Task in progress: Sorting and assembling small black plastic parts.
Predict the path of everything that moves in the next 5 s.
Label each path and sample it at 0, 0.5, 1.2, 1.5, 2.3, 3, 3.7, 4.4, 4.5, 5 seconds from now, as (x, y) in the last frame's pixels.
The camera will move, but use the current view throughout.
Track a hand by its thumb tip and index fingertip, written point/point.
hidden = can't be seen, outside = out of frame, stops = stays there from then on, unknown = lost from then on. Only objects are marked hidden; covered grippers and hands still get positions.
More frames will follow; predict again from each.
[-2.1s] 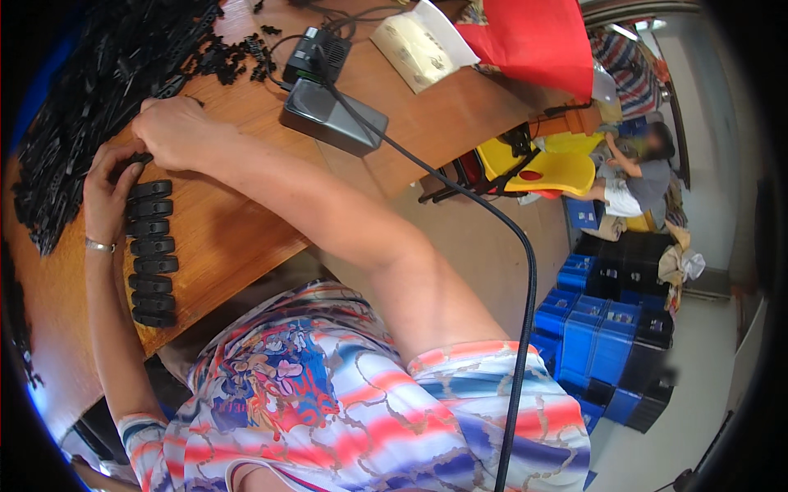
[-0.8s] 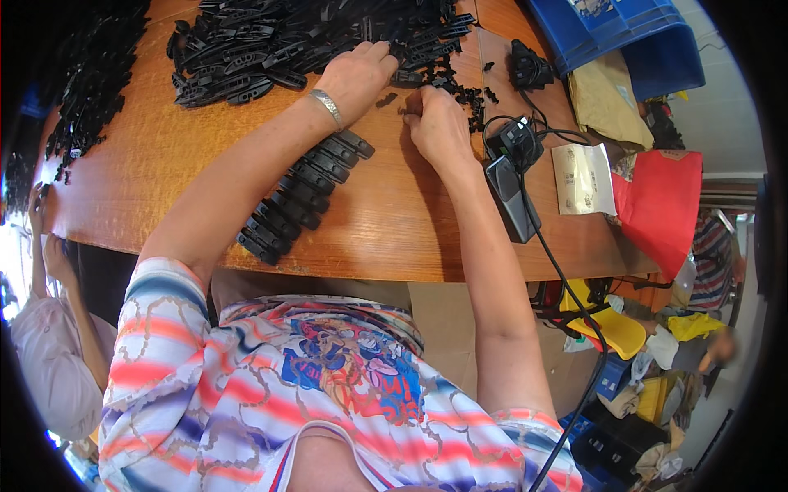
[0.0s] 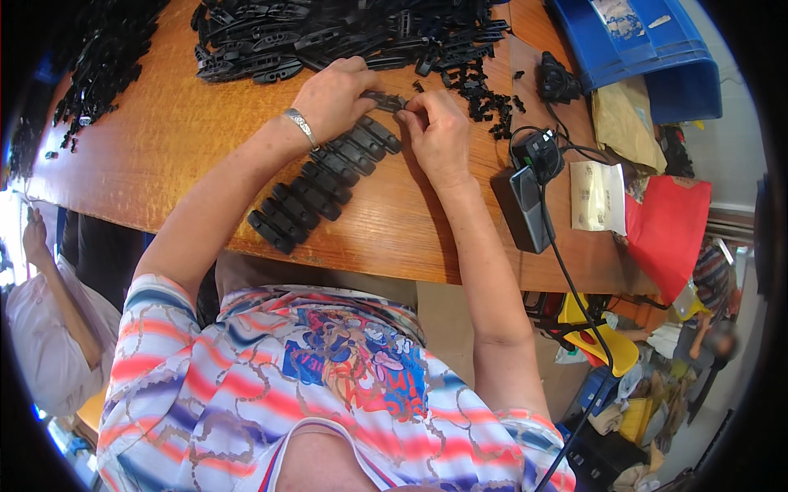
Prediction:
black oblong plastic housing: (383, 101) (376, 97) (395, 107) (393, 119) hidden hidden hidden hidden hidden hidden
black oblong plastic housing: hidden hidden hidden hidden hidden hidden (286, 135) (274, 149) (268, 162) (280, 187)
small black plastic insert: hidden hidden hidden hidden hidden hidden (352, 137) (340, 172) (336, 177) (308, 181)
left hand: (370, 101)/(376, 87) (371, 104)/(375, 89) (384, 93)/(377, 89) (371, 108)/(374, 87) (162, 289)/(156, 273) (268, 73)/(256, 38) (259, 154)/(254, 120) (279, 156)/(283, 145) (266, 146)/(287, 143) (279, 190)/(278, 160)
right hand: (402, 113)/(413, 109) (390, 104)/(395, 99) (393, 103)/(415, 105) (393, 110)/(408, 110) (198, 282)/(178, 254) (464, 103)/(471, 82) (366, 144)/(360, 138) (341, 175)/(342, 169) (339, 181)/(344, 174) (319, 190)/(325, 184)

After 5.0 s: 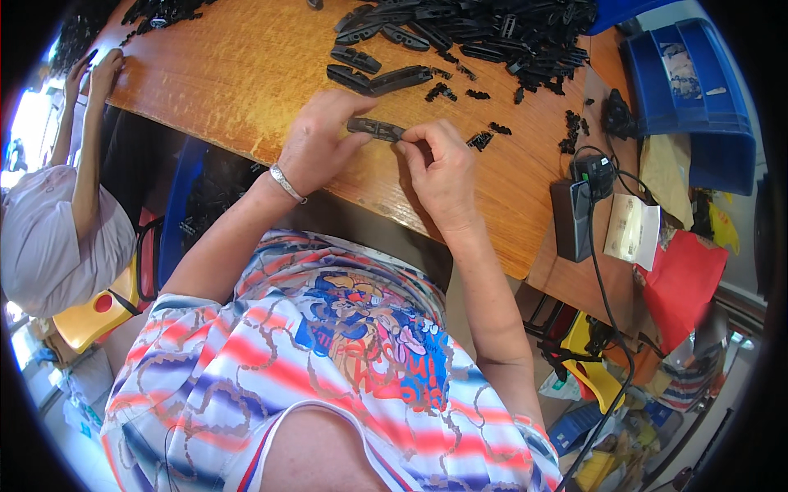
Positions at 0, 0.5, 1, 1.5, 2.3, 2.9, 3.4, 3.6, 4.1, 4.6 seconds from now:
black oblong plastic housing: (374, 128) (364, 127) (371, 137) (380, 152) (371, 166) stops
black oblong plastic housing: hidden hidden hidden hidden (408, 79) (402, 122) (393, 122) (393, 122) (391, 126) (401, 118)
small black plastic insert: (479, 140) (479, 140) (479, 140) (479, 140) (469, 125) (431, 139) (429, 139) (428, 142) (410, 132) (427, 127)
left hand: (361, 134)/(372, 106) (355, 136)/(363, 117) (358, 129)/(360, 120) (359, 130)/(359, 124) (398, 81)/(398, 63) (389, 122)/(389, 113) (370, 131)/(374, 115) (373, 128)/(379, 108) (374, 131)/(381, 112) (390, 137)/(394, 114)
right hand: (403, 146)/(412, 141) (381, 140)/(386, 134) (379, 140)/(388, 136) (391, 153)/(406, 151) (478, 134)/(482, 134) (438, 148)/(443, 149) (435, 152)/(440, 151) (434, 153)/(438, 152) (418, 141)/(424, 138) (433, 142)/(438, 138)

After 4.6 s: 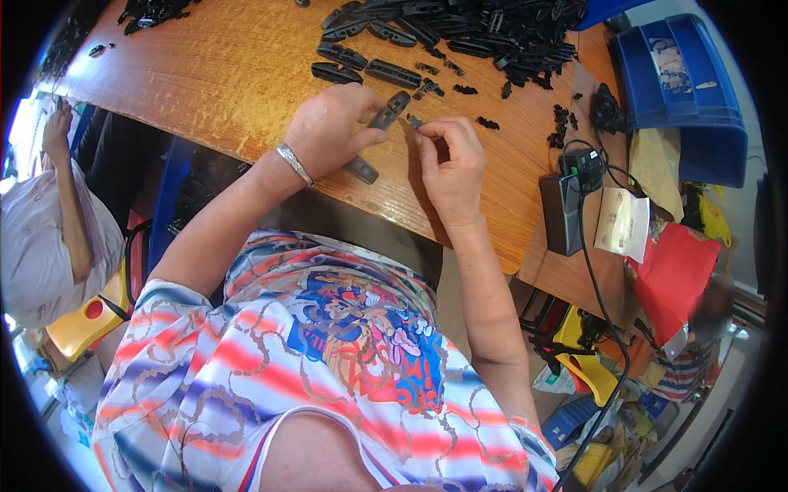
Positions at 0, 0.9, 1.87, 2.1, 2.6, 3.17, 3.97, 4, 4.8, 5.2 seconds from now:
black oblong plastic housing: (388, 113) (378, 124) (372, 128) (372, 127) (380, 137) (379, 148) stops
black oblong plastic housing: (336, 74) (336, 74) (336, 74) (336, 74) (336, 74) (336, 74) (370, 95) (371, 96) (365, 103) (362, 100)
small black plastic insert: (415, 122) (389, 129) hidden hidden hidden hidden hidden hidden hidden hidden
small black plastic insert: hidden hidden hidden hidden hidden (463, 132) (427, 150) (423, 149) (420, 136) (418, 134)
left hand: (378, 133)/(381, 109) (365, 130)/(375, 110) (362, 139)/(369, 120) (359, 138)/(365, 121) (366, 128)/(359, 121) (340, 113)/(349, 99) (361, 103)/(361, 94) (363, 105)/(363, 96) (358, 113)/(359, 93) (357, 111)/(358, 88)
right hand: (421, 138)/(426, 133) (396, 139)/(400, 133) (393, 138)/(393, 137) (399, 145)/(395, 145) (383, 137)/(403, 139) (462, 154)/(463, 145) (429, 159)/(442, 154) (424, 158)/(438, 153) (423, 147)/(433, 147) (420, 147)/(431, 148)

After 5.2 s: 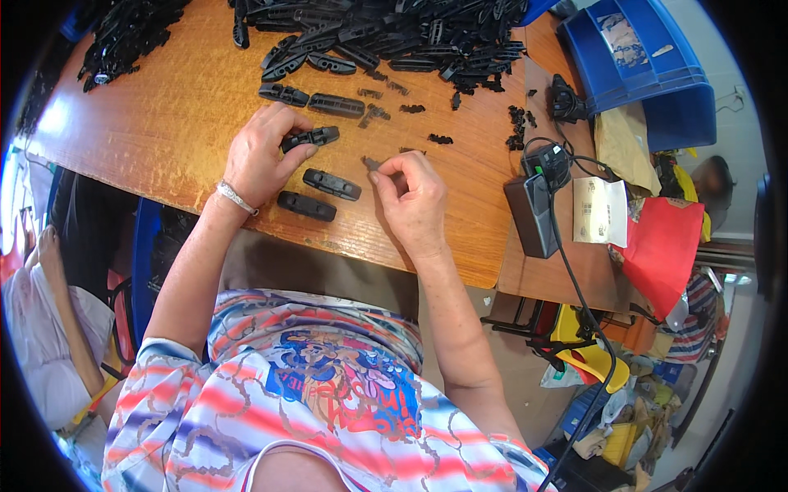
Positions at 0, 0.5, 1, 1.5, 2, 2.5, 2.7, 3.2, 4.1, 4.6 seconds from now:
black oblong plastic housing: (310, 138) (332, 143) stops
small black plastic insert: (371, 164) (372, 162) (365, 161) (368, 162) (368, 161) (366, 161) (368, 160) (361, 155) (348, 146) (348, 144)
left hand: (307, 150)/(305, 127) (321, 129)/(340, 113) (309, 151)/(311, 133) (312, 150)/(315, 130) (309, 149)/(312, 130) (309, 150)/(312, 131) (308, 149)/(310, 130) (312, 147)/(313, 128) (325, 148)/(326, 131) (326, 149)/(326, 132)

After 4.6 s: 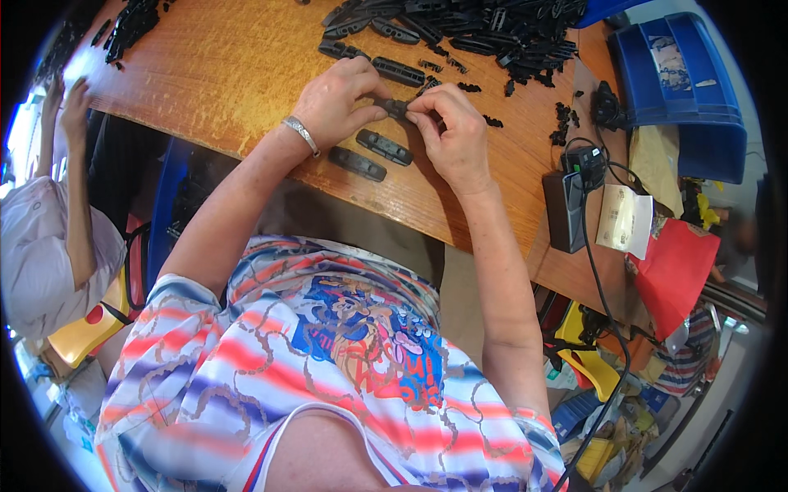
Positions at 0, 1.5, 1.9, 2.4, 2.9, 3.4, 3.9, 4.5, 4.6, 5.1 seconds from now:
black oblong plastic housing: (392, 107) (396, 126) stops
black oblong plastic housing: (399, 71) (404, 59) (409, 72) (416, 78) (388, 58) (395, 85) (385, 107) hidden hidden hidden
small black plastic insert: hidden (425, 91) (439, 81) (443, 85) (409, 84) (412, 86) hidden hidden hidden hidden
small black plastic insert: hidden hidden hidden hidden hidden hidden hidden (462, 125) (465, 127) (448, 134)
left hand: (379, 113)/(381, 96) (396, 65)/(407, 48) (401, 61)/(410, 54) (411, 66)/(420, 57) (371, 47)/(386, 41) (395, 55)/(412, 69) (389, 117)/(403, 100) (204, 171)/(206, 157) (220, 136)/(224, 126) (337, 62)/(341, 47)
right hand: (410, 116)/(415, 111) (433, 95)/(438, 88) (434, 96)/(447, 87) (439, 95)/(450, 81) (420, 97)/(425, 96) (421, 101)/(423, 96) (401, 126)/(409, 113) (453, 133)/(457, 126) (471, 132)/(473, 127) (454, 144)/(458, 140)

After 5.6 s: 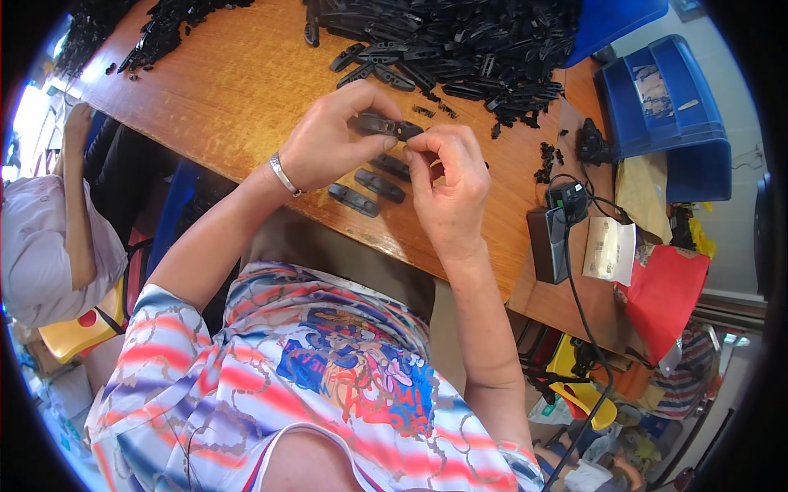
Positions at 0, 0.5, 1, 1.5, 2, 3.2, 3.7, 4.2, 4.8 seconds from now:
black oblong plastic housing: (389, 127) (393, 137) (379, 160) (374, 157) (357, 165) hidden hidden hidden hidden
black oblong plastic housing: (355, 75) (355, 75) (355, 75) (355, 75) (355, 75) (366, 98) (380, 130) (378, 135) (361, 157)
small black plastic insert: (405, 138) (412, 145) (393, 150) (386, 154) hidden hidden hidden hidden hidden
small black plastic insert: hidden hidden hidden hidden hidden (413, 136) (396, 126) (391, 134) (375, 154)
left hand: (385, 139)/(390, 115) (389, 143)/(396, 128) (377, 162)/(401, 139) (377, 166)/(385, 136) (363, 182)/(371, 152) (360, 95)/(357, 100) (373, 128)/(381, 104) (369, 126)/(379, 104) (369, 122)/(387, 133)
right hand: (413, 152)/(416, 147) (416, 159)/(421, 154) (398, 158)/(404, 151) (390, 169)/(396, 160) (358, 187)/(378, 181) (405, 147)/(418, 143) (396, 139)/(407, 136) (391, 153)/(400, 149) (386, 166)/(388, 160)

